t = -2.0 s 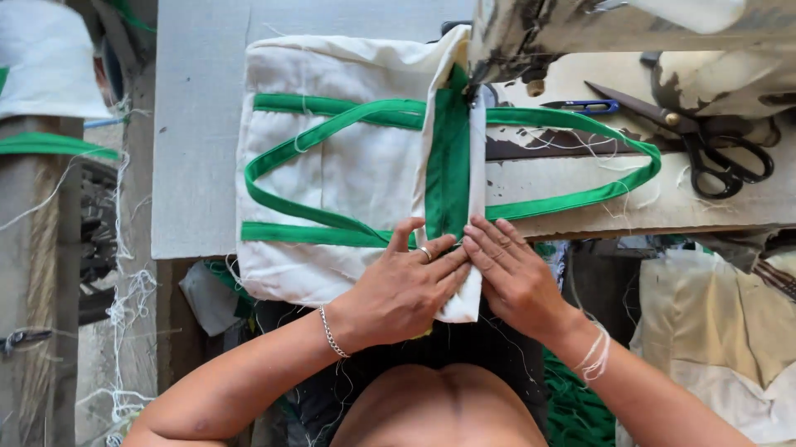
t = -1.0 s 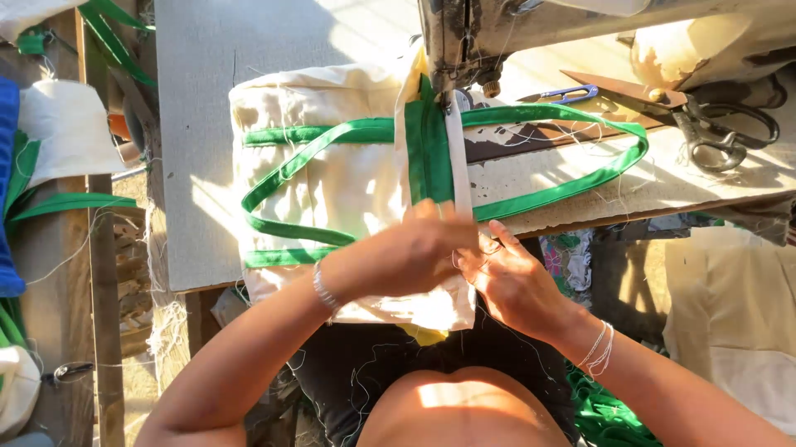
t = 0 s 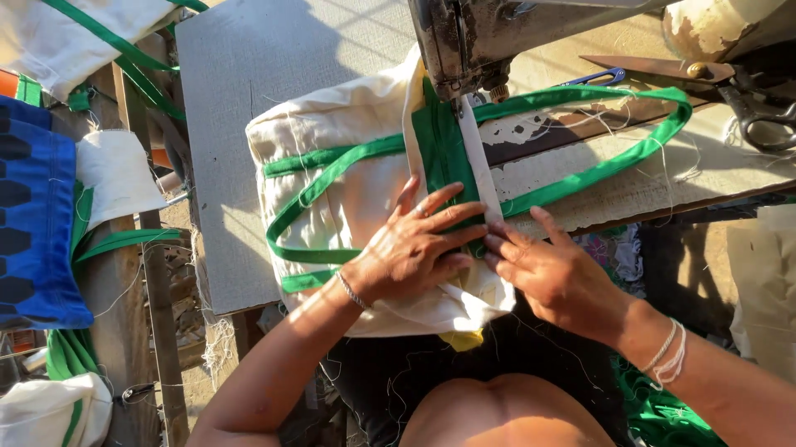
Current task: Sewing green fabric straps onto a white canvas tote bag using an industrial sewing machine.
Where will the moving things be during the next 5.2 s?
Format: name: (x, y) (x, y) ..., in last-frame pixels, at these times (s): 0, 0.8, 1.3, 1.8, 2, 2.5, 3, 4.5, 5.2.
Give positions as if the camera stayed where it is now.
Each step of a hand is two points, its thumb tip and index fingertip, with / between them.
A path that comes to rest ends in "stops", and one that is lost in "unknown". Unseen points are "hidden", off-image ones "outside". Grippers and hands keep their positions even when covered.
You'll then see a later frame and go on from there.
white canvas tote bag with green straps: (377, 199) (363, 153) (364, 130) (362, 139) (355, 127) (364, 150) stops
left hand: (472, 265)/(491, 230) (453, 209)/(470, 174) (446, 200)/(464, 168) (442, 206)/(456, 179) (447, 237)/(452, 211) (499, 299)/(484, 262) (487, 288)/(468, 198) (463, 239)/(460, 237) (460, 229)/(456, 232)
right hand: (512, 272)/(488, 264) (490, 213)/(468, 206) (476, 147)/(476, 124) outside (553, 234)/(562, 204) (476, 262)/(482, 266) (474, 264)/(481, 259) (468, 261)/(466, 249) (475, 259)/(468, 248)

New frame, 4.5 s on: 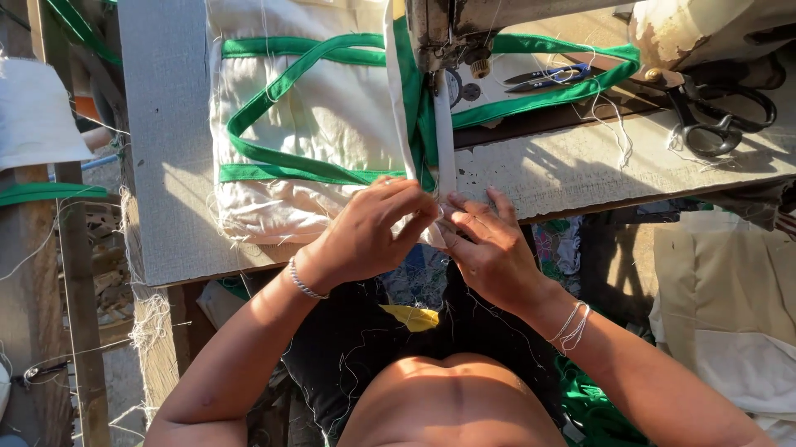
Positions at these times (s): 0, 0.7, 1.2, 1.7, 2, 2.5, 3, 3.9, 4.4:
blue thread snips: (550, 77) (550, 77) (532, 75) (473, 200) (462, 194) (462, 194) (466, 195) (599, 146) (628, 134)
left hand: (434, 217)/(432, 214) (430, 207)/(426, 211) (416, 192)/(413, 199) (419, 191)/(420, 192) (424, 191)/(424, 195) (423, 193)/(423, 198) (414, 191)/(413, 198) (323, 338)/(314, 341) (435, 199)/(425, 183)
right hand: (435, 241)/(434, 229) (443, 239)/(437, 228) (555, 76)/(551, 68) (463, 212)/(468, 185) (454, 203)/(459, 185) (459, 200)/(462, 187) (462, 205)/(472, 195) (578, 167)/(612, 134) (437, 236)/(438, 225)

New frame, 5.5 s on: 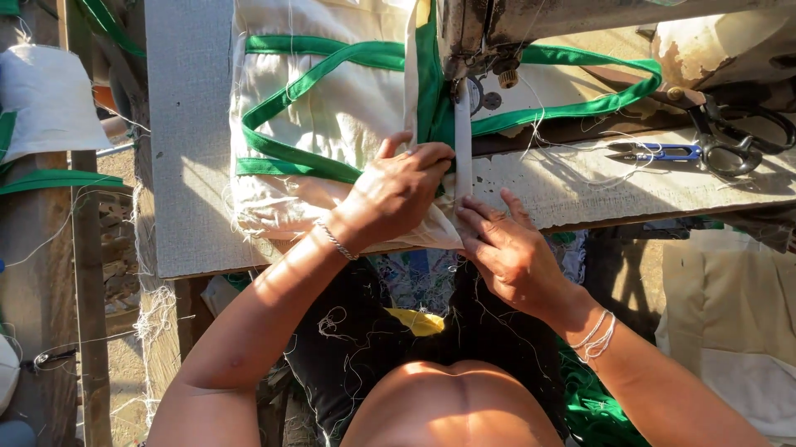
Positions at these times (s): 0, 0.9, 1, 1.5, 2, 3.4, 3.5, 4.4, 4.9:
white canvas tote bag with green straps: (351, 114) (351, 115) (350, 116) (348, 112) (350, 114) (350, 119) (352, 120) (352, 119) (349, 91)
left hand: (433, 184)/(447, 173) (413, 213)/(416, 198) (413, 213)/(416, 199) (427, 184)/(446, 166) (448, 204)/(455, 174) (447, 272)/(452, 183) (451, 268)/(453, 184) (445, 216)/(449, 143) (442, 202)/(446, 144)
right hand: (454, 249)/(453, 237) (464, 251)/(453, 237) (460, 253)/(453, 236) (448, 251)/(448, 238) (449, 249)/(450, 236) (461, 249)/(453, 240) (461, 247)/(450, 236) (472, 195)/(453, 189) (466, 179)/(453, 170)

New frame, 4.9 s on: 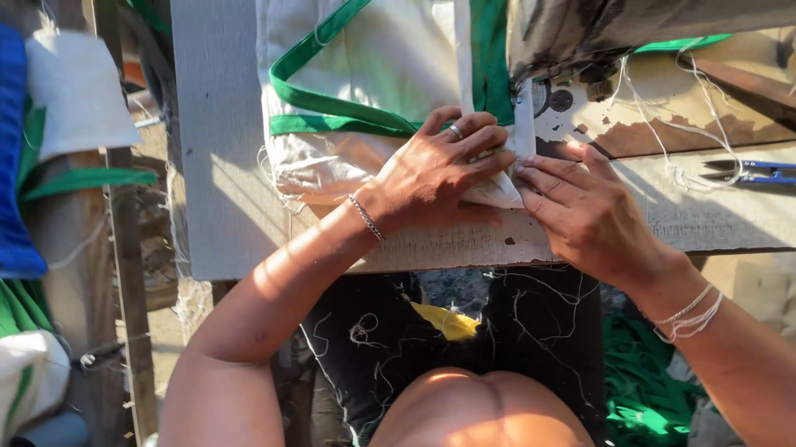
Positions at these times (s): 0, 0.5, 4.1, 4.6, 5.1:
white canvas tote bag with green straps: (392, 75) (389, 43) (359, 16) (252, 20) (243, 88)
left hand: (496, 218)/(509, 155) (499, 171)/(503, 133) (479, 140)/(490, 119) (381, 141)/(370, 116) (356, 213)/(345, 217)
right hand: (529, 196)/(514, 186) (526, 156)/(519, 147) unknown

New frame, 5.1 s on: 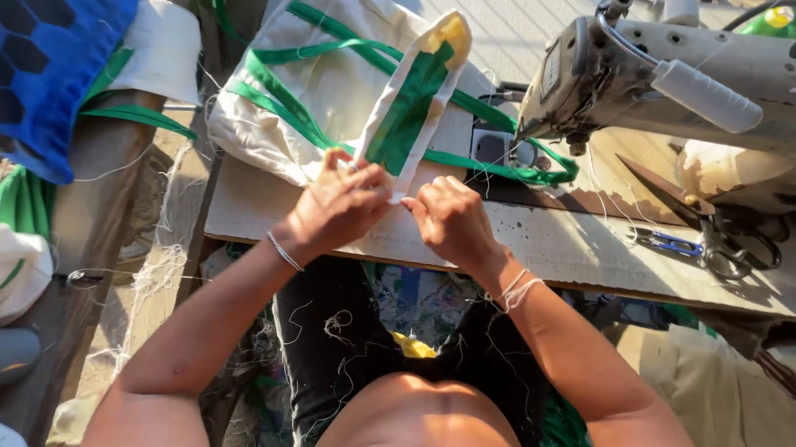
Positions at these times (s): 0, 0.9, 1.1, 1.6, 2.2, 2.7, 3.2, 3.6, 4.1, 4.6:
white canvas tote bag with green straps: (338, 89) (309, 107) (314, 104) (321, 109) (328, 114) (318, 115) (303, 107) (321, 98) (284, 47) (278, 91)
blue thread snips: (667, 243) (667, 243) (667, 243) (674, 259) (404, 234) (495, 238) (628, 235) stops
left hand: (387, 206)/(378, 206) (331, 210)/(344, 188) (341, 213)/(340, 209) (336, 205)/(332, 206) (370, 200)/(365, 194) (365, 249)/(355, 221) (340, 226)/(331, 208) (462, 198)/(477, 183) (389, 202)/(375, 184) (278, 177)/(256, 172)
right hand: (404, 205)/(425, 213) (354, 219)/(355, 200) (353, 213)/(345, 195) (660, 269)/(664, 258) (392, 243)/(402, 229) (482, 237)/(477, 238) (587, 214)/(595, 193) (522, 190)/(519, 159) (460, 226)/(462, 219) (383, 130)/(380, 115)

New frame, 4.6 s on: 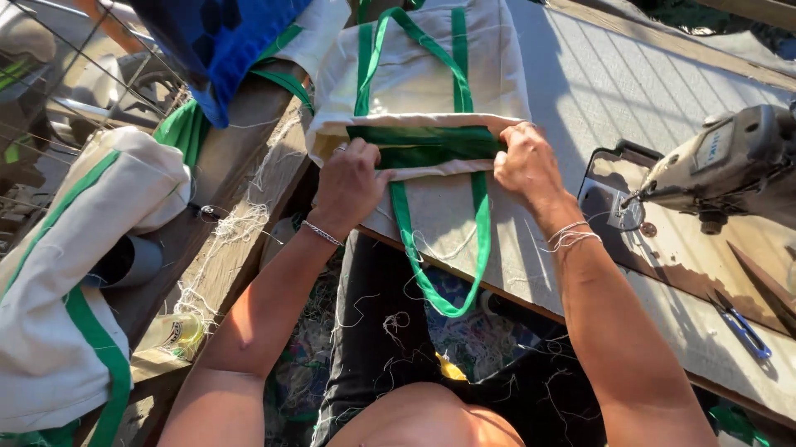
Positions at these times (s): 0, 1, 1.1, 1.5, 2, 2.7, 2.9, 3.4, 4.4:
white canvas tote bag with green straps: (420, 93) (432, 104) (433, 104) (432, 108) (437, 112) (446, 116) (446, 115) (444, 127) (444, 130)
left hand: (395, 171)/(377, 162) (500, 211)/(506, 203) (527, 225)/(531, 206) (526, 222)/(531, 208) (398, 152)/(411, 127) (359, 158)/(359, 149) (367, 163)/(359, 144) (377, 181)/(364, 164) (380, 198)/(369, 186)
right hand: (501, 154)/(501, 138) (557, 232)/(537, 192) (553, 233)/(536, 188) (540, 231)/(533, 180) (562, 232)/(551, 207) (558, 217)/(562, 208) (561, 213)/(564, 209) (572, 198)/(573, 190) (592, 185)/(593, 175)

